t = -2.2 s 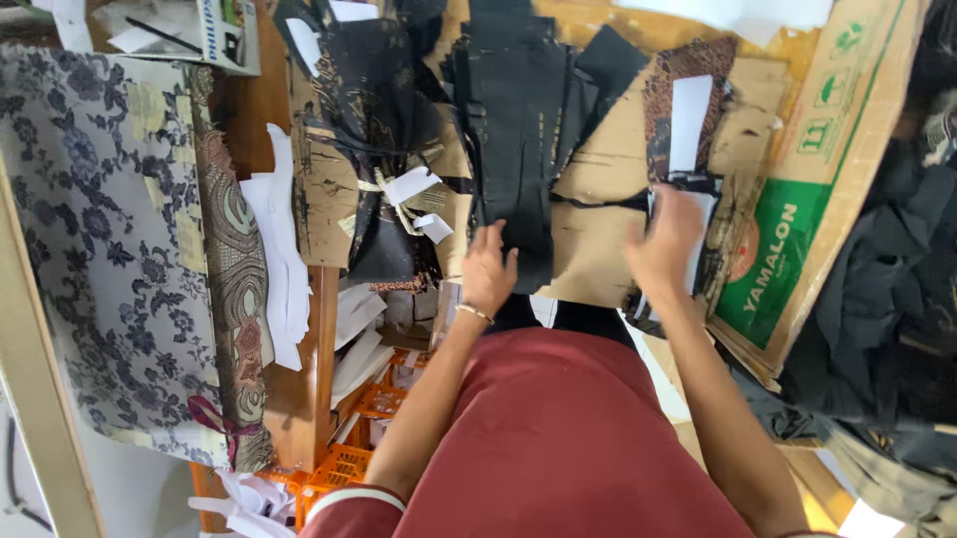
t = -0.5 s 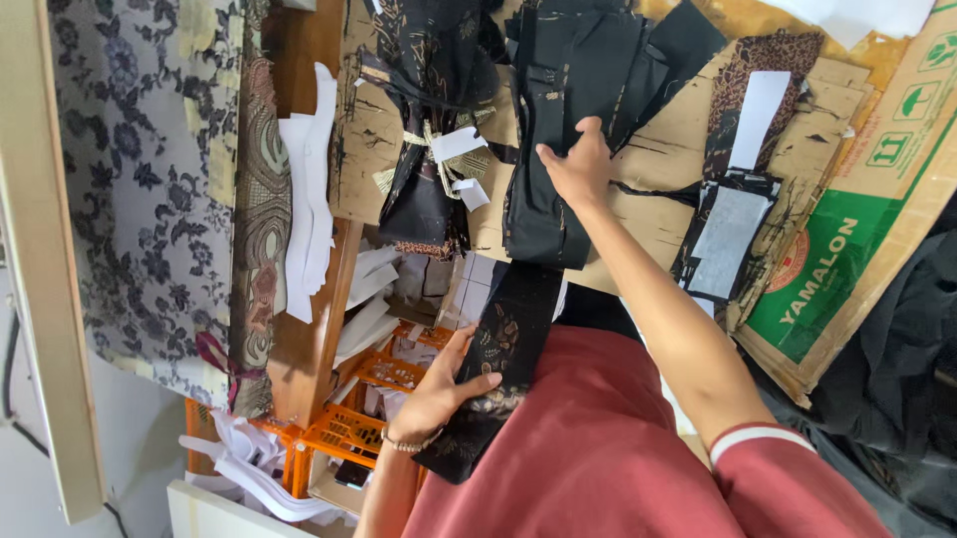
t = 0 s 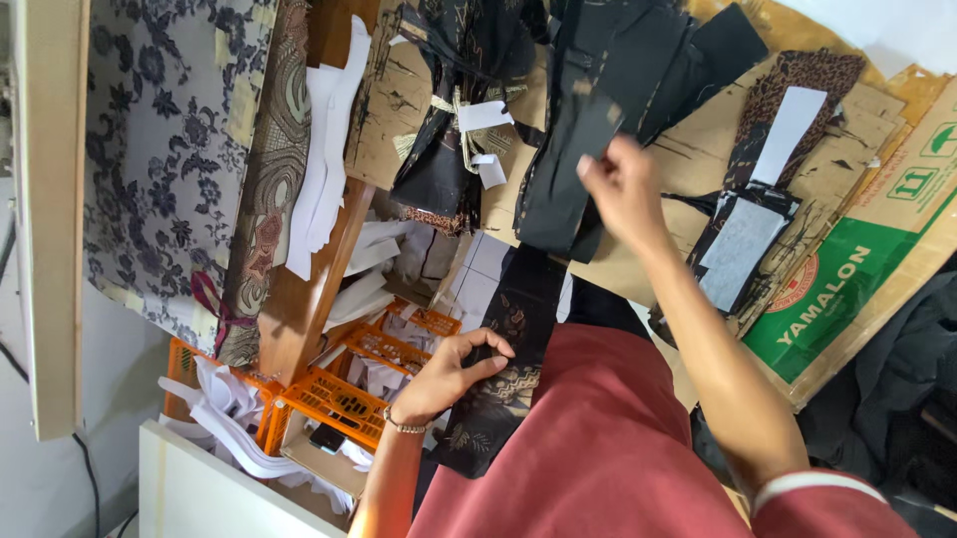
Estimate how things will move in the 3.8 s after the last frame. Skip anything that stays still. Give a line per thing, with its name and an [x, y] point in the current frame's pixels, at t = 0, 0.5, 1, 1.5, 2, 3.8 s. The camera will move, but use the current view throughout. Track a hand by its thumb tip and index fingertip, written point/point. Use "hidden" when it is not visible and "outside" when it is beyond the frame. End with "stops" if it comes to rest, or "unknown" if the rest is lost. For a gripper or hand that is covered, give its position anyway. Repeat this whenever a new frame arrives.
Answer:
bunch of black gold-patterned fabric strips: [502, 363] [500, 376] [495, 370] [489, 362] [482, 370] [512, 373]
black fabric strip: hidden hidden [595, 152] [598, 154] [492, 288] hidden
left hand: [501, 359]/[507, 358] [504, 355]/[508, 351] [490, 364]/[497, 367] [486, 350]/[479, 347] [461, 331]/[484, 337] [517, 375]/[502, 345]
right hand: [579, 174]/[581, 169] [540, 344]/[547, 322] [634, 99]/[652, 106] [626, 112]/[631, 121] [502, 406]/[493, 392] [618, 125]/[623, 127]

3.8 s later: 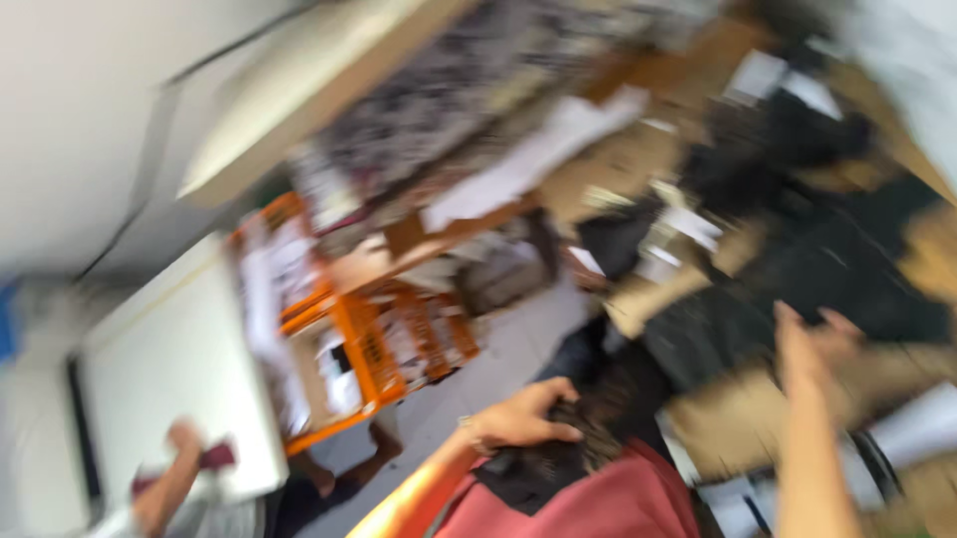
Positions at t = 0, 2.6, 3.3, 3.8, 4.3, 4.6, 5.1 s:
bunch of black gold-patterned fabric strips: [576, 433] hidden [590, 452] [585, 446] [572, 453] stops
black fabric strip: hidden hidden [763, 314] [760, 313] [633, 406] hidden hidden
left hand: [577, 438]/[574, 404] [592, 430]/[573, 417] [575, 453]/[580, 449] [586, 446]/[587, 443] [594, 384]/[589, 428] [594, 437]/[574, 444] [580, 445]/[576, 445]
right hand: [788, 306]/[791, 309] [631, 346]/[628, 339] [848, 316]/[885, 311] [880, 315]/[883, 324] [636, 480]/[634, 475] [597, 472]/[600, 458] [820, 280]/[850, 274]

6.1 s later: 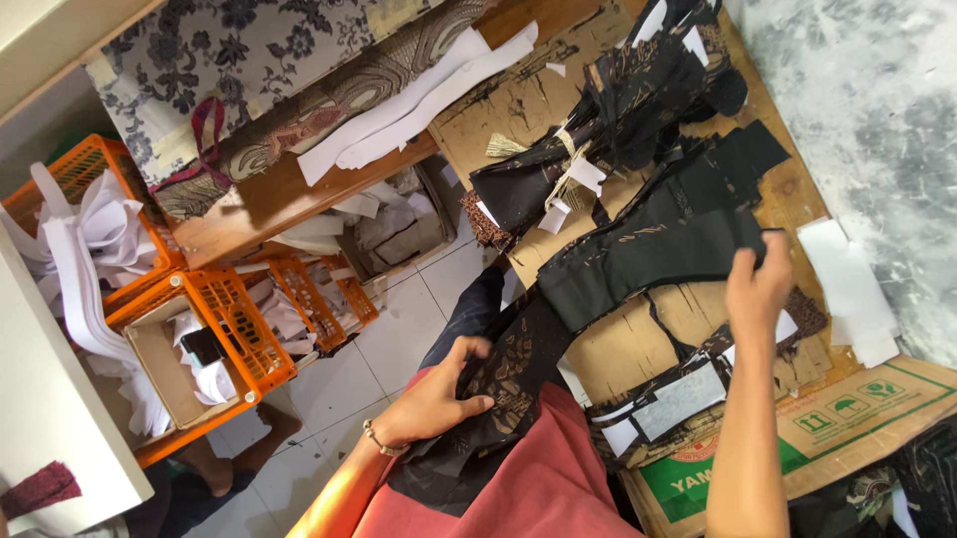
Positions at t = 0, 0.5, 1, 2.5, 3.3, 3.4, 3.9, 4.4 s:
bunch of black gold-patterned fabric strips: [486, 407] [493, 408] [484, 413] [475, 431] [498, 424] [495, 423] [488, 405] [487, 401]
black fabric strip: [650, 262] [505, 394] hidden hidden hidden hidden hidden hidden
black fabric strip: hidden hidden [635, 250] [555, 328] [502, 417] hidden hidden hidden
left hand: [492, 404]/[488, 357] [495, 388]/[482, 404] [489, 422]/[490, 410] [495, 410]/[504, 399] [498, 452]/[505, 434] [497, 455]/[498, 440] [475, 441]/[475, 430] [475, 428]/[467, 402]
right hand: [749, 253]/[753, 243] [467, 479]/[465, 466] [675, 217]/[696, 213] [583, 365]/[587, 329] outside/[516, 519] [606, 443]/[576, 412] [702, 210]/[731, 204] [705, 206]/[714, 212]

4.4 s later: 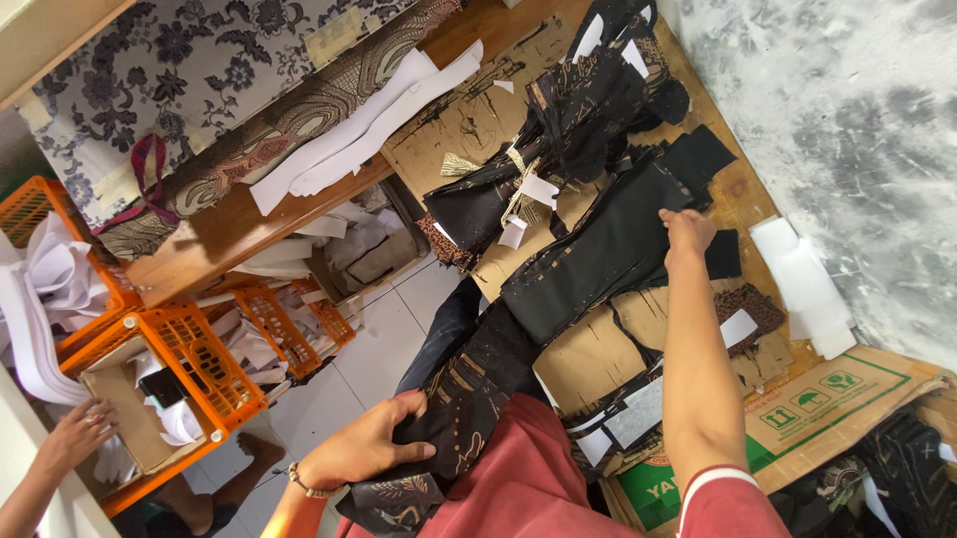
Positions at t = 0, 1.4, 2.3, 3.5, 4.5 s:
bunch of black gold-patterned fabric strips: [449, 426] [451, 439] [449, 436] [455, 417] [466, 397]
black fabric strip: [601, 251] [466, 423] hidden hidden hidden
left hand: [436, 454]/[428, 428] [435, 407]/[451, 429] [442, 450]/[445, 439] [440, 440]/[445, 435] [449, 441]/[449, 430]
right hand: [662, 208]/[671, 214] [467, 502]/[457, 481] [445, 518]/[453, 504] [650, 220]/[660, 231] [696, 189]/[711, 178]

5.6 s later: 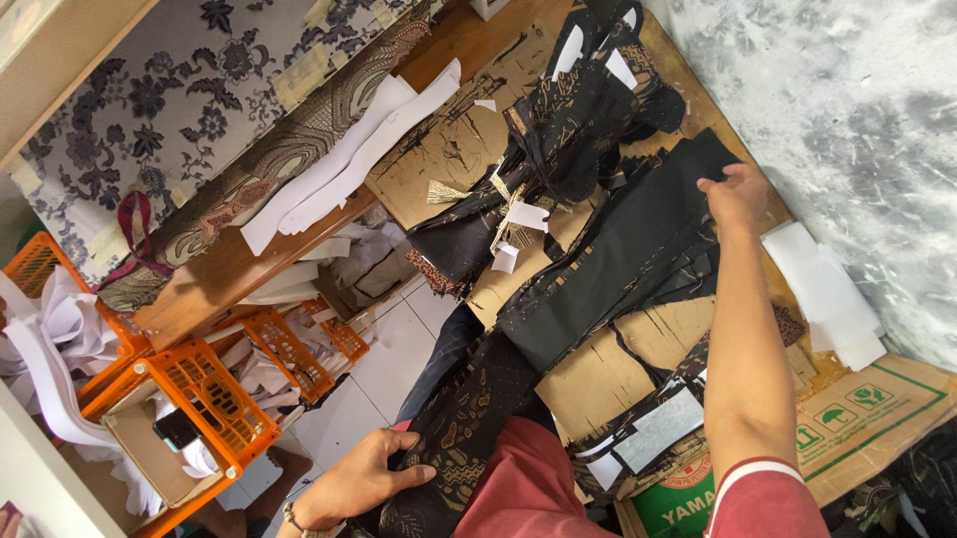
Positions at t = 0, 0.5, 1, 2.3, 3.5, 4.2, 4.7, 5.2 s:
bunch of black gold-patterned fabric strips: [456, 433] [456, 441] [454, 453] [451, 467] [454, 462] [451, 454] [451, 453] [450, 461]
left hand: [431, 477]/[433, 455] [431, 479]/[434, 466] [434, 485]/[435, 465] [436, 490]/[427, 482] [430, 497]/[429, 459] [431, 486]/[422, 442] [432, 488]/[426, 443] [433, 494]/[427, 472]
right hand: [701, 185]/[723, 174] [723, 184]/[735, 185] [673, 200]/[687, 209] [697, 223]/[725, 207] [636, 257]/[657, 260] [653, 239]/[662, 244] [655, 241]/[665, 246] [662, 240]/[666, 245]

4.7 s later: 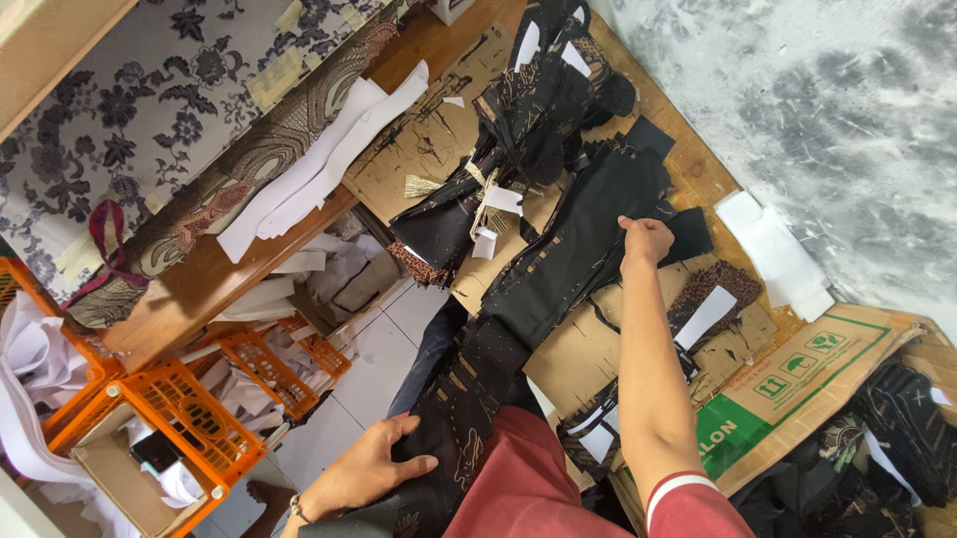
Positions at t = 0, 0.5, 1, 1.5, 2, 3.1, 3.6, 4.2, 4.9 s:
bunch of black gold-patterned fabric strips: [449, 430] [449, 434] [442, 451] [450, 437] [440, 442] [443, 440] [443, 433] [450, 429] [445, 422]
black fabric strip: [580, 247] [578, 246] [535, 305] [457, 422] hidden hidden hidden hidden hidden
black fabric strip: hidden hidden hidden hidden [572, 250] [570, 247] [451, 418] hidden hidden
left hand: [433, 463]/[423, 426] [436, 466]/[427, 448] [430, 460]/[437, 451] [433, 461]/[433, 461] [434, 474]/[425, 456] [431, 459]/[435, 421] [434, 446]/[436, 449] stops
right hand: [621, 221]/[631, 224] [628, 216]/[632, 220] [527, 367]/[563, 322] outside/[382, 503] [590, 212]/[620, 216] [594, 231]/[595, 227] outside/[435, 511] [579, 259]/[591, 266] [584, 236]/[591, 239]

